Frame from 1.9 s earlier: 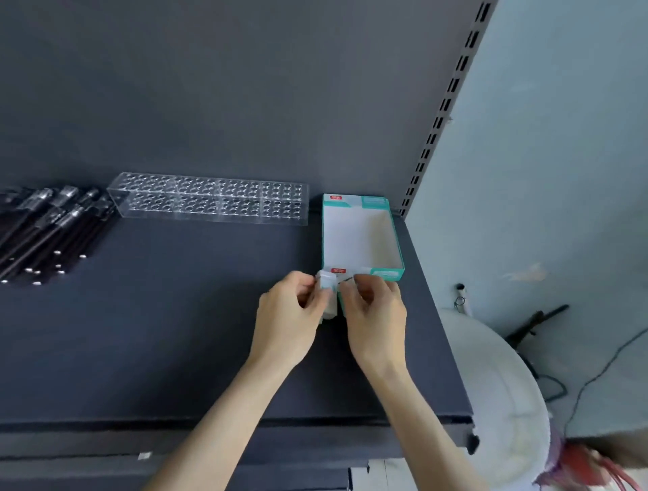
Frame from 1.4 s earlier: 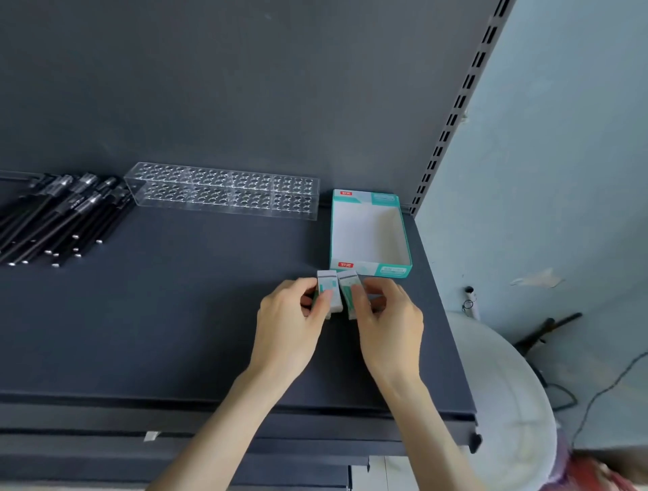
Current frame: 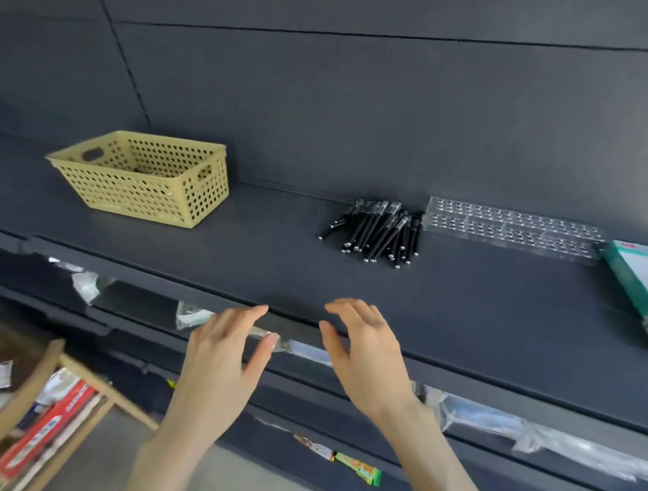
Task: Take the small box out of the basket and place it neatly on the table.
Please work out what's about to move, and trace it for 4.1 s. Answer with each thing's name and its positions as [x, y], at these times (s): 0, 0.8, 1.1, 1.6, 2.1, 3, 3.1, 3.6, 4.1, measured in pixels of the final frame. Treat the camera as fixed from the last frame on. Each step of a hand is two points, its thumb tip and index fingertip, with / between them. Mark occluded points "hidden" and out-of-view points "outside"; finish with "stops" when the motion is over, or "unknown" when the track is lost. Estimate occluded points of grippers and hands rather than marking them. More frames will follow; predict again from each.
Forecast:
bunch of small white-teal boxes: hidden hidden [123, 154] [152, 173] [165, 186] [160, 193] [159, 193] [158, 193] [153, 189]
bunch of small white-teal boxes: hidden hidden hidden [172, 174] [176, 187] [183, 196] [181, 196] [175, 195] [171, 181]
left hand: [274, 332]/[268, 312] [124, 152]/[136, 148] [120, 150]/[132, 143] [148, 174]/[164, 173] [160, 184]/[166, 184] [157, 191]/[164, 186] [158, 189]/[165, 185] [152, 191]/[159, 188] [147, 187]/[156, 186]
right hand: [326, 319]/[325, 305] [168, 156]/[174, 151] [141, 140]/[149, 137] [156, 174]/[171, 176] [164, 187]/[175, 183] [171, 196]/[192, 195] [170, 197]/[191, 194] [162, 193]/[186, 193] [164, 183]/[170, 179]

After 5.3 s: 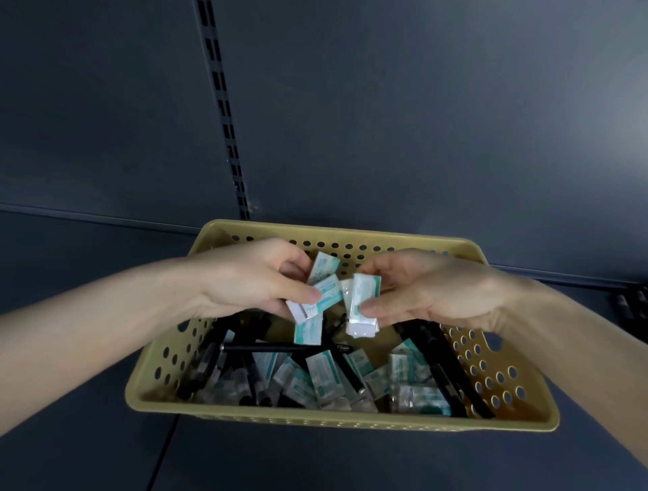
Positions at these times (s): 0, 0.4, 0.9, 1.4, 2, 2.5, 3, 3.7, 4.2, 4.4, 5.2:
bunch of small white-teal boxes: [316, 299] [314, 323] [310, 337] [306, 329] [294, 319] [413, 288] outside outside outside outside outside
bunch of small white-teal boxes: [361, 304] [371, 336] [357, 361] [352, 353] [332, 347] [459, 283] outside outside outside outside outside
left hand: [316, 299]/[327, 284] [317, 329]/[330, 308] [313, 342]/[323, 326] [307, 334]/[318, 313] [301, 321]/[311, 300] [413, 294]/[427, 269] outside outside outside outside outside
right hand: [362, 314]/[345, 294] [371, 344]/[353, 331] [361, 373]/[343, 354] [355, 364]/[333, 351] [325, 361]/[313, 333] [446, 284]/[436, 246] outside outside outside outside outside

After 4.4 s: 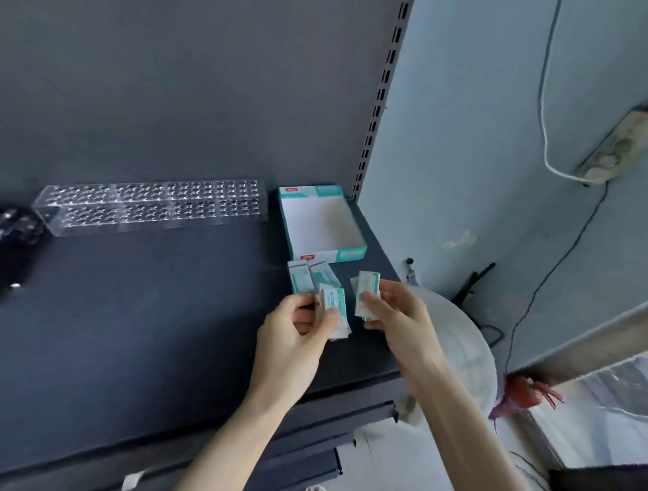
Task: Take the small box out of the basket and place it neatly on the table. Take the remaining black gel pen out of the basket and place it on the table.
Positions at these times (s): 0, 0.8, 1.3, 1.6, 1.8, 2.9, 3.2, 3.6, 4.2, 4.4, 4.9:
bunch of small white-teal boxes: [333, 310] [292, 290] [309, 283] [310, 282] [309, 282] hidden hidden hidden hidden hidden hidden
bunch of small white-teal boxes: [367, 295] [346, 275] [361, 273] [362, 273] [364, 271] hidden hidden hidden hidden hidden hidden
left hand: [336, 309]/[330, 297] [286, 283]/[284, 284] [299, 273]/[297, 279] [298, 276]/[298, 277] [280, 283]/[279, 273] unknown
right hand: [364, 291]/[363, 281] [345, 268]/[349, 270] [365, 264]/[363, 262] [368, 268]/[364, 266] [368, 262]/[363, 251] outside outside outside outside outside outside

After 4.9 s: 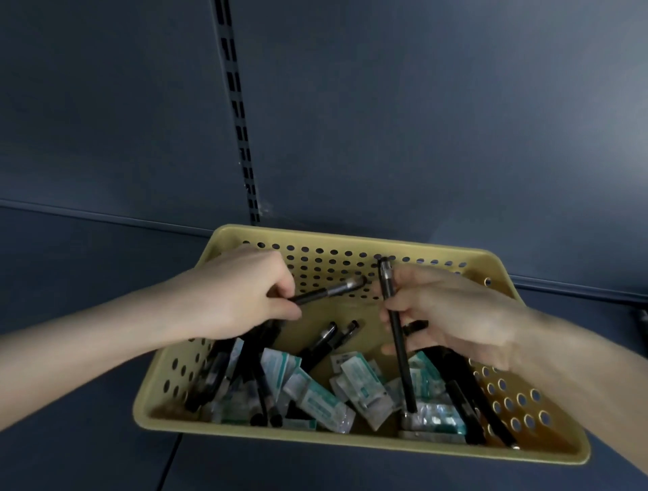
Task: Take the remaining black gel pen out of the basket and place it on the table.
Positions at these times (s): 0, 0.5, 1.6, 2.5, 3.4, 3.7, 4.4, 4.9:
bunch of black gel pens: [396, 329] [405, 316] [353, 306] [386, 319] [392, 323] [358, 317] [372, 301] [578, 301]
left hand: [313, 307]/[290, 315] [344, 344]/[330, 341] [344, 273]/[341, 268] [336, 346]/[311, 319] [332, 299]/[309, 276] [340, 280]/[341, 257] [381, 255]/[368, 201] outside/[586, 174]
right hand: [380, 305]/[363, 298] [371, 280]/[366, 289] [332, 296]/[313, 305] [357, 316]/[349, 312] [359, 314]/[349, 309] [346, 313]/[329, 303] [351, 306]/[326, 291] [518, 266]/[491, 289]

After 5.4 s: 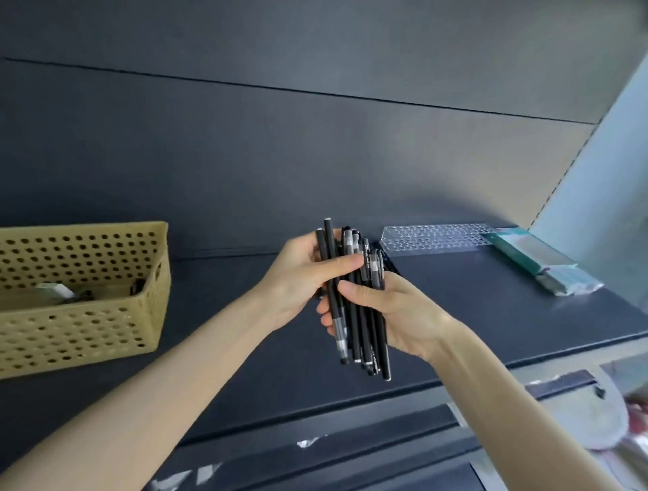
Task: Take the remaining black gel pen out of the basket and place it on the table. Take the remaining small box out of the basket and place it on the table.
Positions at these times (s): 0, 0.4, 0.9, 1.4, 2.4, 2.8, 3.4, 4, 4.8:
bunch of black gel pens: [354, 300] [386, 271] [361, 251] [361, 265] [359, 269] [359, 269] [359, 269] hidden hidden
left hand: [363, 259]/[358, 253] [388, 242]/[391, 235] [361, 226]/[359, 221] [355, 251]/[339, 232] [336, 249]/[331, 242] [218, 261]/[210, 258] [26, 259]/[38, 244] [44, 295]/[67, 281] [50, 309]/[52, 294]
right hand: [338, 285]/[320, 295] [373, 259]/[360, 261] [361, 235]/[357, 244] [371, 248]/[376, 232] [373, 234]/[368, 233] [264, 247]/[259, 243] [87, 242]/[87, 239] [46, 294]/[70, 288] [50, 325]/[92, 320]

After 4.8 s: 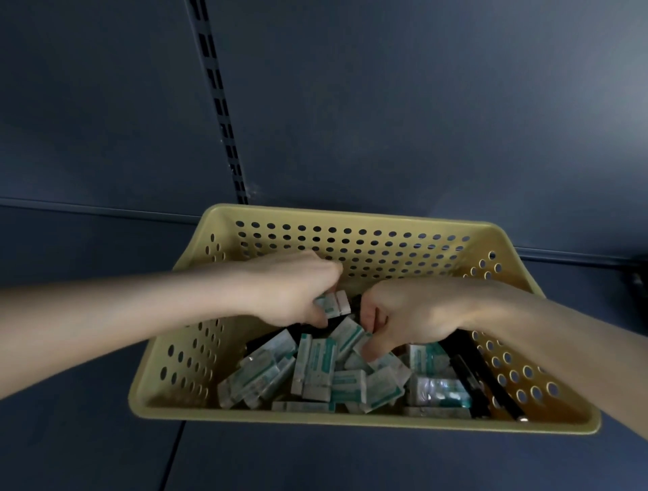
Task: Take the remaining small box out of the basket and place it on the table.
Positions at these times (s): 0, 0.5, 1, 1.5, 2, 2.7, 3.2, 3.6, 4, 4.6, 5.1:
handful of small white-teal boxes: [332, 305] [285, 353] [283, 358] [270, 368] [282, 357] [294, 370] [292, 372] [285, 355] [329, 272] outside hidden
handful of small white-teal boxes: [377, 356] [380, 354] [358, 344] [364, 347] [379, 352] [374, 372] [370, 342] [372, 336] [395, 286] outside hidden
left hand: [336, 322]/[329, 295] [294, 377]/[284, 348] [293, 376]/[286, 344] [287, 382]/[279, 342] [300, 370]/[298, 345] [316, 389]/[310, 359] [306, 392]/[310, 359] [299, 372]/[299, 338] [340, 270]/[345, 245] outside unknown
right hand: [352, 354]/[374, 340] [353, 353]/[357, 333] [334, 354]/[325, 338] [339, 360]/[345, 344] [352, 353]/[350, 335] [342, 382]/[349, 365] [345, 342]/[342, 329] [343, 332]/[338, 312] [380, 268]/[362, 263] outside unknown

